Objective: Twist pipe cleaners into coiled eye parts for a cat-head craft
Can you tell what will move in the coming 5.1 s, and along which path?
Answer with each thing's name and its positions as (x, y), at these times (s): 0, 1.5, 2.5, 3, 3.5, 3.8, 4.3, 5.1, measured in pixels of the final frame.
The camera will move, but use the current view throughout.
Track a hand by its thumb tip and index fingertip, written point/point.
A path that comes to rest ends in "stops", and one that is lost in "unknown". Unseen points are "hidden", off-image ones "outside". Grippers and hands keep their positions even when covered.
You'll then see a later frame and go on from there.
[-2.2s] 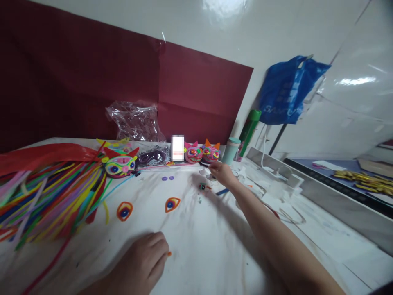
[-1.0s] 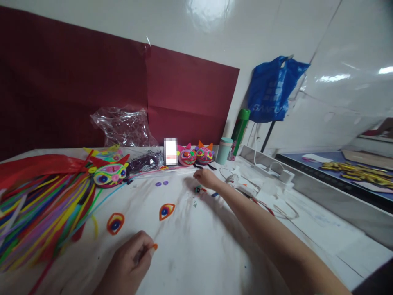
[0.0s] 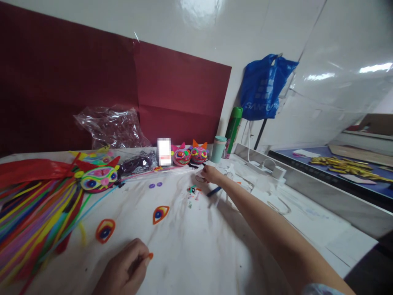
orange pipe cleaner: (150, 256) (151, 257) (151, 259) (151, 261) (154, 264) (152, 271) (161, 289) (158, 284)
left hand: (149, 256)/(145, 268) (147, 258)/(145, 271) (148, 259)/(146, 274) (148, 261)/(145, 276) (143, 270)/(146, 281) (144, 278)/(147, 286) outside outside
right hand: (201, 173)/(202, 171) (192, 189)/(192, 187) (205, 184)/(200, 185) (197, 187)/(196, 184) (198, 179)/(199, 182) (186, 165)/(192, 173) (85, 208)/(81, 215) (90, 208)/(94, 204)

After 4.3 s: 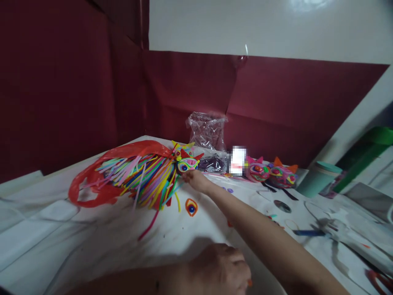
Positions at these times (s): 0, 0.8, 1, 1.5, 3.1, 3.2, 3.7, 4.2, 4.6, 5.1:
orange pipe cleaner: (250, 283) (250, 277) (251, 275) (251, 271) (249, 267) (249, 269) (229, 226) (236, 238) (230, 230) (236, 236)
bunch of colorful pipe cleaner scraps: (228, 175) (228, 175) (228, 175) (228, 175) (228, 175) (228, 175) (228, 175) (228, 175) (241, 179) (270, 188)
left hand: (247, 287)/(241, 285) (246, 291)/(242, 285) (240, 286)/(239, 285) (243, 263)/(245, 282) (245, 262)/(245, 277) (244, 262)/(245, 278) (229, 227)/(225, 235) (233, 237)/(231, 244) (224, 229)/(226, 237) (236, 237)/(232, 245)
right hand: (185, 180)/(182, 183) (184, 181)/(185, 179) (215, 170)/(216, 179) (291, 199)/(288, 203) (292, 207)/(287, 206) (285, 198)/(284, 196) (237, 226)/(237, 228) (233, 176)/(232, 175) (225, 166)/(225, 164) (279, 195)/(278, 195)

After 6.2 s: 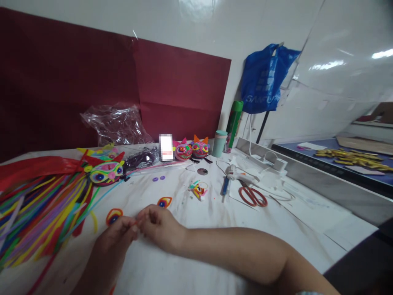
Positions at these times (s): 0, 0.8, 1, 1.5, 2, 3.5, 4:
orange pipe cleaner: (137, 223) (142, 229) (142, 231) (140, 227) (144, 228) (141, 230) (138, 228)
left hand: (138, 225)/(134, 234) (142, 232)/(141, 239) (139, 233)/(138, 240) (137, 230)/(135, 237) (141, 230)/(141, 238) (138, 234)/(138, 243) (134, 233)/(133, 243)
right hand: (134, 222)/(140, 219) (140, 224)/(145, 232) (144, 230)/(147, 234) (136, 229)/(144, 233) (140, 224)/(145, 232) (144, 231)/(145, 236) (139, 231)/(141, 234)

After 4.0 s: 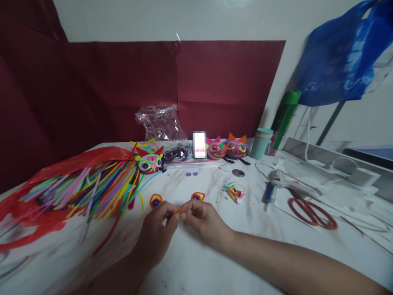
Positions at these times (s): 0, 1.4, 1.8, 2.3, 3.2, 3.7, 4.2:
orange pipe cleaner: (179, 211) (182, 211) (183, 219) (181, 213) (181, 212) (182, 215) (179, 211)
right hand: (181, 214)/(182, 217) (184, 210)/(187, 215) (192, 219)/(187, 224) (184, 213)/(185, 219) (185, 214)/(185, 219) (189, 215)/(187, 220) (179, 216)/(182, 219)

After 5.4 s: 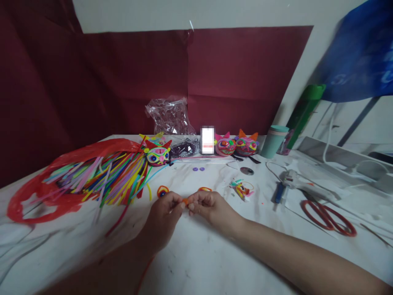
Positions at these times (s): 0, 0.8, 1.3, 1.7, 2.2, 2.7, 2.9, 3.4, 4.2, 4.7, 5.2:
orange pipe cleaner: (185, 202) (190, 210) (187, 205) (189, 208) (187, 204) (189, 205) (189, 209) (187, 203) (189, 211) (189, 205) (190, 218)
left hand: (184, 204)/(182, 210) (186, 213)/(184, 219) (187, 209)/(186, 214) (186, 211)/(183, 217) (183, 207)/(182, 214) (186, 208)/(185, 214) (185, 211)/(183, 217) (185, 206)/(183, 213) (186, 213)/(184, 219) (188, 210)/(187, 217) (185, 216)/(185, 224)
right hand: (187, 205)/(188, 208) (196, 212)/(193, 216) (187, 205)/(190, 211) (196, 209)/(193, 214) (186, 206)/(191, 210) (189, 204)/(193, 210) (195, 211)/(193, 216) (187, 205)/(189, 208) (193, 212)/(192, 217) (189, 204)/(193, 211) (198, 216)/(193, 220)

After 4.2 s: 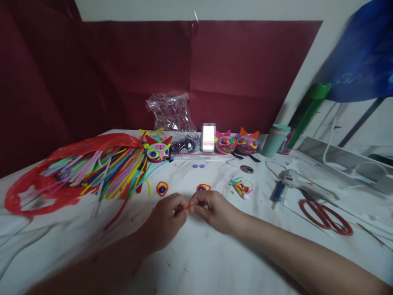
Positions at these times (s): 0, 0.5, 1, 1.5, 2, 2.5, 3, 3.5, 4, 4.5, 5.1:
right hand: (192, 208)/(191, 213) (189, 200)/(192, 207) (197, 212)/(192, 216) (188, 201)/(191, 208) (198, 210)/(194, 214) (189, 202)/(192, 209) (197, 209)/(195, 213) (187, 204)/(191, 209) (194, 202)/(194, 207) (194, 211)/(192, 214) (192, 203)/(192, 209)

